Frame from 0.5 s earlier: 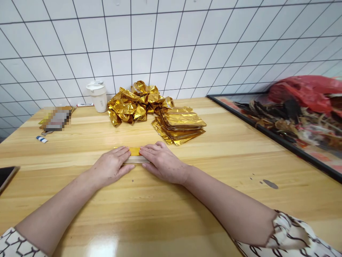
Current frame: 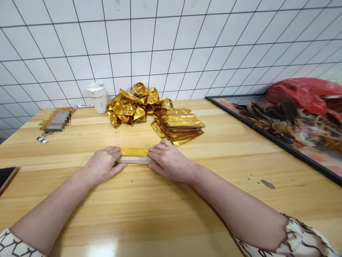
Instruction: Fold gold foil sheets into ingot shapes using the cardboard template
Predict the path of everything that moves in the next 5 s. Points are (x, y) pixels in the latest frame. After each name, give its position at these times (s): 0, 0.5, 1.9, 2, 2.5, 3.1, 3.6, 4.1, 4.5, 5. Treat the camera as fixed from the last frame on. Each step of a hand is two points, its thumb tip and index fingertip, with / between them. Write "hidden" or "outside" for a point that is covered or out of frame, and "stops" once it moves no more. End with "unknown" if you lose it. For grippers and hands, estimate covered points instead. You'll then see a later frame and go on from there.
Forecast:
gold foil sheet with pale backing: (135, 155) (132, 157) (131, 152) (132, 152) (137, 148) (137, 148) (135, 148) (138, 147) stops
left hand: (122, 162)/(120, 162) (120, 155)/(125, 156) (136, 172)/(136, 173) (135, 171)/(135, 172) (130, 170)/(138, 166) (133, 167)/(132, 167) (116, 152)/(115, 160) (146, 181)/(140, 155) (146, 182)/(139, 154) (138, 175)/(131, 154)
right hand: (149, 163)/(150, 161) (143, 166)/(148, 173) (140, 174)/(135, 163) (137, 177)/(135, 161) (135, 176)/(136, 161) (131, 174)/(133, 161) (138, 164)/(138, 151) (137, 165)/(138, 149) (136, 169)/(136, 150) (150, 166)/(151, 148)

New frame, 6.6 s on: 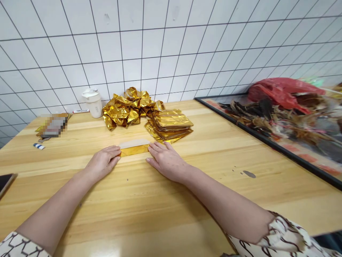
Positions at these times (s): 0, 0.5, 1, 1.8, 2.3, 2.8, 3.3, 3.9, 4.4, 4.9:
left hand: (119, 157)/(123, 154) (119, 156)/(124, 154) (119, 156)/(124, 153) (121, 154)/(122, 158) (117, 151)/(117, 153) (121, 154)/(127, 155) (121, 156)/(128, 158) (121, 156)/(128, 154) (121, 158)/(129, 157) (121, 158)/(128, 154)
right hand: (146, 157)/(146, 150) (135, 162)/(135, 154) (122, 158)/(124, 154) (124, 155)/(125, 158) (127, 155)/(126, 153) (127, 155)/(126, 150) (129, 158)/(125, 156) (130, 161)/(129, 162) stops

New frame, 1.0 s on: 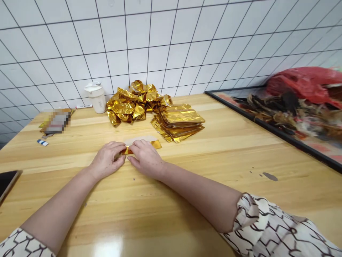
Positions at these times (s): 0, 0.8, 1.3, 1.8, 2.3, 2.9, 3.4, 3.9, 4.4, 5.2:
left hand: (123, 155)/(128, 152) (126, 152)/(127, 156) (121, 149)/(121, 152) (126, 153)/(132, 154) (126, 155)/(133, 156) (126, 155)/(133, 153) (126, 157)/(134, 155) (126, 157)/(133, 152) (126, 156)/(131, 156) (125, 155)/(133, 155)
right hand: (127, 157)/(128, 153) (128, 154)/(130, 157) (131, 153)/(131, 151) (132, 153)/(131, 148) (134, 156)/(130, 154) (135, 160)/(134, 161) (135, 160)/(135, 162) (134, 160)/(134, 160) (136, 160)/(136, 162) (137, 160)/(138, 163)

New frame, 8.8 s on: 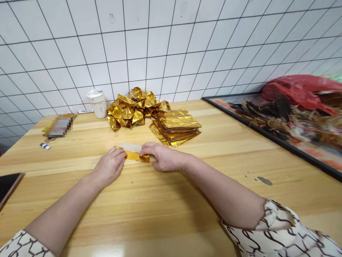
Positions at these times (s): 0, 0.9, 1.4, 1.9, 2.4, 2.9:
left hand: (124, 157)/(128, 157) (125, 157)/(129, 158) (133, 166)/(136, 161) (136, 173)/(142, 159) (136, 173)/(141, 161) (135, 170)/(138, 160)
right hand: (153, 161)/(140, 161) (140, 153)/(141, 155) (141, 152)/(143, 153) (139, 154)/(141, 151) (142, 150)/(145, 149) (139, 156)/(139, 156)

